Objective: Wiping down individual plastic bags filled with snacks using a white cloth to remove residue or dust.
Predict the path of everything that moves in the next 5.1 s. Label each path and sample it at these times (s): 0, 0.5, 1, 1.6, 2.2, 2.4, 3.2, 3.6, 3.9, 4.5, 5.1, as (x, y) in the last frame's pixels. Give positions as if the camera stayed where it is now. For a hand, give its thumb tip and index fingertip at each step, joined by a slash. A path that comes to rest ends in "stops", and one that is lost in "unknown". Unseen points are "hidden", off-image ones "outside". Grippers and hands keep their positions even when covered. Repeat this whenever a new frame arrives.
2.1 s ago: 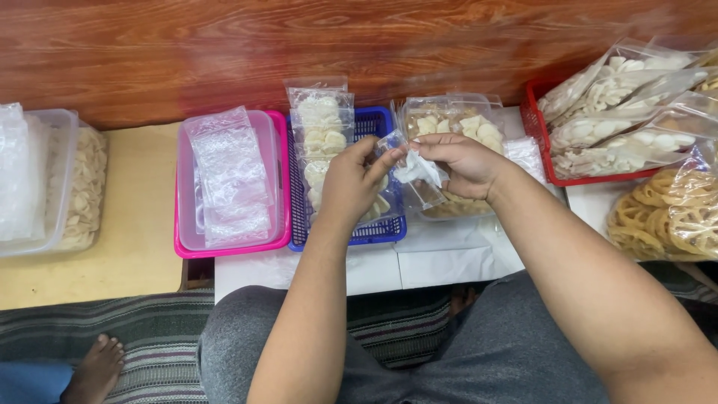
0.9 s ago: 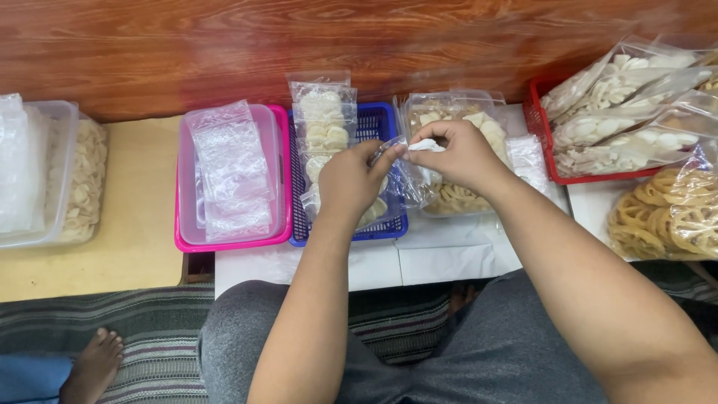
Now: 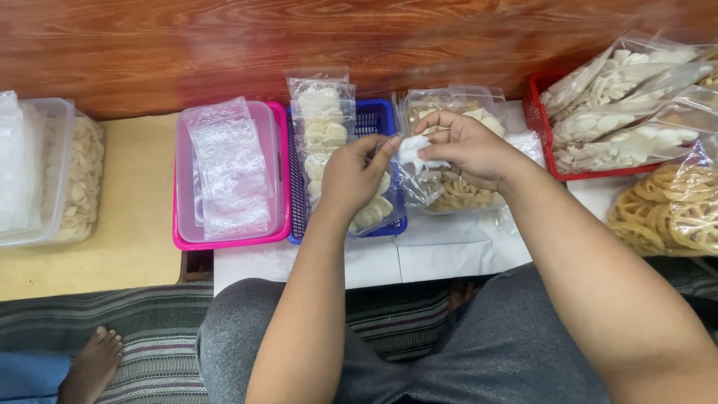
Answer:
white cloth: (417, 153) (417, 156) (422, 168) (427, 176) (418, 152) (430, 177) (422, 176) (422, 173) (424, 156) (418, 143) (446, 113)
clear bag of round white chips: (381, 193) (382, 194) (382, 194) (384, 192) (390, 194) (379, 193) (378, 196) (379, 197) (393, 202) (379, 189) (399, 180)
left hand: (396, 142)/(394, 147) (395, 139)/(396, 147) (393, 134)/(393, 141) (400, 140)/(400, 148) (405, 147)/(401, 161) (393, 143)/(390, 155) (396, 144)/(392, 159) (402, 147)/(398, 161) (413, 155)/(410, 167) (382, 130)/(382, 142) (394, 134)/(398, 134)
right hand: (422, 155)/(417, 130) (429, 163)/(421, 144) (436, 166)/(424, 159) (439, 174)/(428, 172) (427, 152)/(416, 148) (442, 175)/(431, 177) (433, 178)/(424, 176) (435, 176)/(427, 175) (430, 160)/(422, 155) (432, 140)/(416, 126) (429, 100)/(440, 111)

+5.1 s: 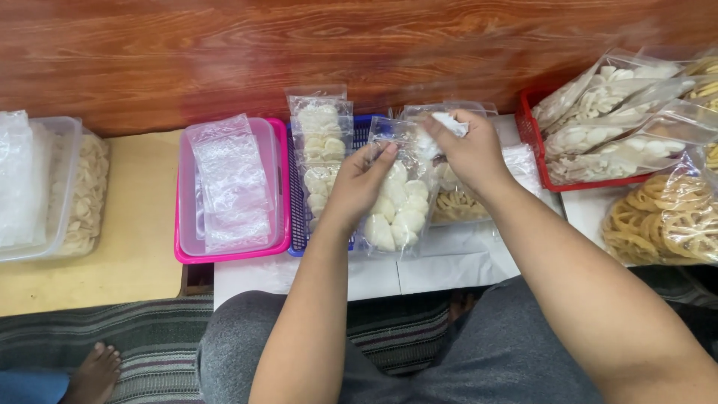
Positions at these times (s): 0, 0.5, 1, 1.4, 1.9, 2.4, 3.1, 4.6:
white cloth: (441, 128) (365, 187) (413, 147) (412, 153) (418, 139) (473, 117) (494, 118) (360, 172)
clear bag of round white chips: (397, 193) (368, 155) (376, 166) (379, 173) (380, 168) (425, 148) (446, 150) (446, 153)
left hand: (391, 149)/(396, 149) (328, 136)/(344, 130) (328, 130)/(345, 127) (332, 140)/(344, 138) (338, 133)/(354, 132) (412, 162)/(389, 150) (442, 187)/(424, 165) (308, 172)/(309, 169)
right hand: (424, 116)/(435, 126) (364, 199)/(345, 159) (421, 148)/(413, 136) (394, 190)/(400, 158) (411, 148)/(404, 165) (448, 129)/(452, 136) (496, 119)/(494, 134) (362, 175)/(353, 167)

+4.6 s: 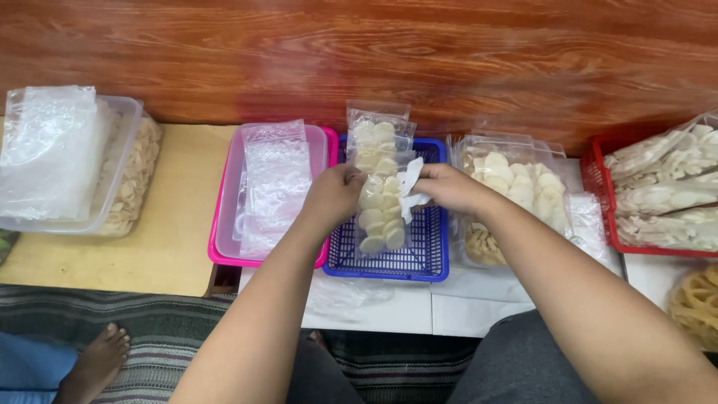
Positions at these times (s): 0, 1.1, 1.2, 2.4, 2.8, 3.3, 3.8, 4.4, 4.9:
white cloth: (411, 186) (409, 145) (395, 157) (422, 174) (415, 184) (417, 204) (426, 216) (410, 180) (417, 184)
clear bag of round white chips: (380, 209) (402, 217) (397, 212) (385, 219) (380, 222) (378, 228) (380, 222) (385, 222) (388, 227)
left hand: (362, 178)/(361, 176) (372, 133)/(398, 138) (373, 134)/(396, 137) (400, 153)/(411, 156) (400, 162)/(407, 167) (405, 172)/(409, 174) (400, 164)/(403, 165) (401, 161)/(404, 164) (414, 165)/(413, 168)
right hand: (413, 190)/(404, 180) (401, 173)/(397, 159) (383, 200)/(378, 183) (420, 200)/(417, 182) (418, 197)/(417, 191) (416, 206)/(418, 215) (408, 207)/(423, 221) (414, 200)/(411, 195) (414, 208)/(412, 199)

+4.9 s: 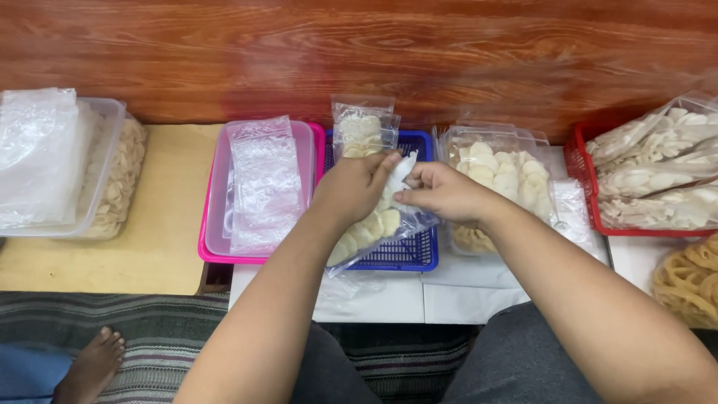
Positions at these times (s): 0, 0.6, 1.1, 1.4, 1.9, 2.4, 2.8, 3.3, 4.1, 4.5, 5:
white cloth: (401, 176) (416, 159) (369, 151) (387, 143) (376, 157) (366, 161) (357, 185) (359, 194) (393, 137) (404, 131) (408, 150)
clear bag of round white chips: (370, 220) (376, 181) (355, 178) (383, 193) (366, 190) (369, 185) (337, 157) (333, 158) (370, 206) (374, 193) (382, 177)
left hand: (395, 156)/(396, 160) (420, 185)/(373, 117) (345, 115)/(375, 118) (360, 134)/(400, 143) (334, 126)/(369, 120) (344, 128)/(367, 124) (287, 108)/(334, 92) (277, 113)/(324, 92) (366, 138)/(397, 145) (358, 118)/(391, 114) (422, 183)/(407, 130)
right hand: (399, 200)/(397, 192) (407, 162)/(411, 168) (365, 212)/(363, 160) (375, 189)/(371, 147) (357, 260)/(369, 162) (346, 242)/(357, 171) (339, 272)/(344, 190) (326, 254)/(345, 179) (374, 178)/(377, 147) (378, 175)/(393, 141) (419, 130)/(394, 131)

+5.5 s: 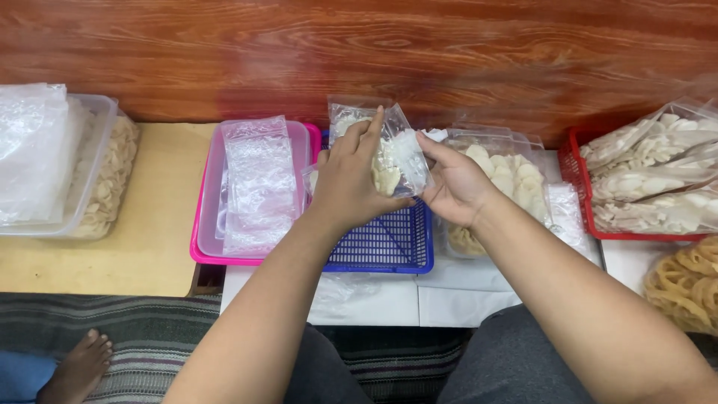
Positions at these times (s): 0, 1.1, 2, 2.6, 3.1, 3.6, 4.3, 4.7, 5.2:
white cloth: (415, 153) (419, 154) (421, 149) (420, 151) (412, 157) (408, 156) (412, 157) (414, 162) (433, 142)
clear bag of round white chips: (376, 166) (373, 166) (373, 166) (373, 166) (371, 170) (371, 169) (374, 174) (373, 181) (375, 202)
left hand: (411, 205)/(381, 108) (406, 205)/(388, 114) (401, 198)/(389, 109) (404, 202)/(386, 110) (430, 196)/(384, 112) (424, 180)/(380, 109) (419, 174)/(387, 114) (425, 187)/(397, 125) (388, 146)/(387, 160)
right hand: (421, 132)/(402, 141) (404, 138)/(407, 154) (417, 132)/(415, 152) (422, 134)/(410, 146) (423, 150)/(421, 162) (409, 162)/(401, 166) (405, 161)/(407, 167) (406, 166)/(406, 162) (404, 166)/(411, 146)

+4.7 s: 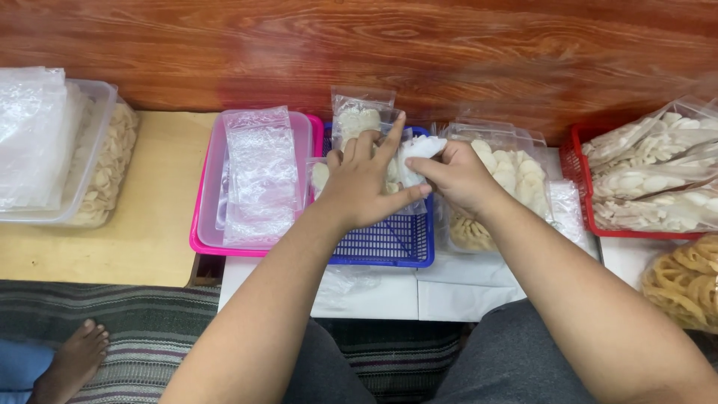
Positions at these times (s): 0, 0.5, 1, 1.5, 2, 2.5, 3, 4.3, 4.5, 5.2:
white cloth: (417, 157) (437, 137) (426, 143) (419, 139) (426, 145) (415, 151) (413, 159) (412, 187) (410, 174) (426, 156)
clear bag of round white chips: (376, 175) (378, 196) (375, 199) (373, 196) (374, 201) (371, 205) (368, 208) (357, 201) (362, 207) (363, 205)
left hand: (429, 182)/(401, 119) (392, 140)/(390, 154) (391, 140)/(387, 154) (386, 139)/(384, 151) (391, 146)/(393, 157) (388, 152)/(390, 162) (388, 157)/(393, 164) (376, 148)/(381, 153) (383, 154)/(389, 161) (374, 145)/(378, 154)
right hand: (410, 161)/(409, 157) (407, 160)/(415, 141) (406, 159)/(416, 137) (402, 161)/(409, 141) (405, 162)/(409, 127) (408, 170)/(414, 109) (410, 175)/(411, 152) (418, 204)/(413, 185) (414, 188)/(409, 166) (430, 159)/(414, 147)

